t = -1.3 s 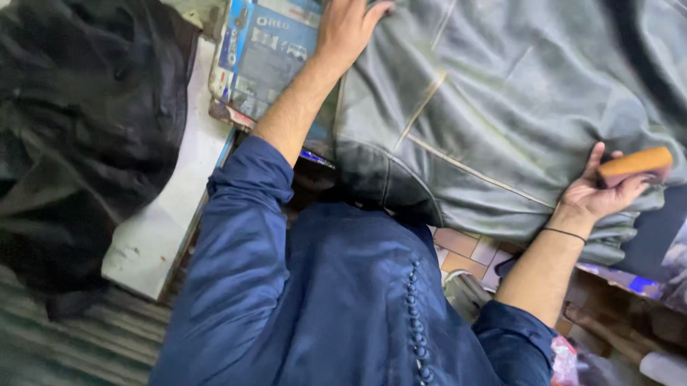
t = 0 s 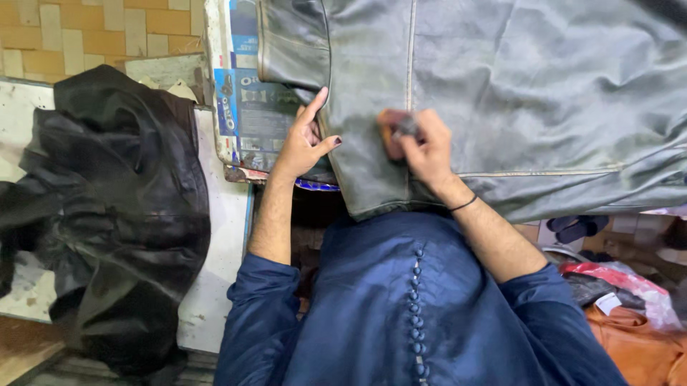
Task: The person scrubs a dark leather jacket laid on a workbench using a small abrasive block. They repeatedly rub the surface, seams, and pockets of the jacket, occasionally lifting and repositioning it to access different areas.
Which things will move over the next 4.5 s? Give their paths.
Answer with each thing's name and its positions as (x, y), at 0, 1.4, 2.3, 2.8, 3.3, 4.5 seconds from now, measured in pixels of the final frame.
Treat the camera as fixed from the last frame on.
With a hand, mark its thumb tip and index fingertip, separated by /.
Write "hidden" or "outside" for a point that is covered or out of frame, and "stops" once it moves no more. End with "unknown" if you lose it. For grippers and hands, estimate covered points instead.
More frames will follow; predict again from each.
grey-green leather jacket: (494, 102) (490, 104) (487, 108) (465, 125) (483, 125) (491, 120)
small abrasive block: (399, 131) (393, 107) (343, 136) (365, 105) hidden (378, 190)
left hand: (340, 142)/(324, 89) (319, 102)/(311, 84) (312, 99)/(307, 82) (344, 164)/(307, 135) (362, 189)/(328, 161) (373, 205)/(324, 181)
right hand: (400, 137)/(394, 120) (401, 115)/(392, 100) (361, 138)/(341, 123) (376, 103)/(378, 98) unknown

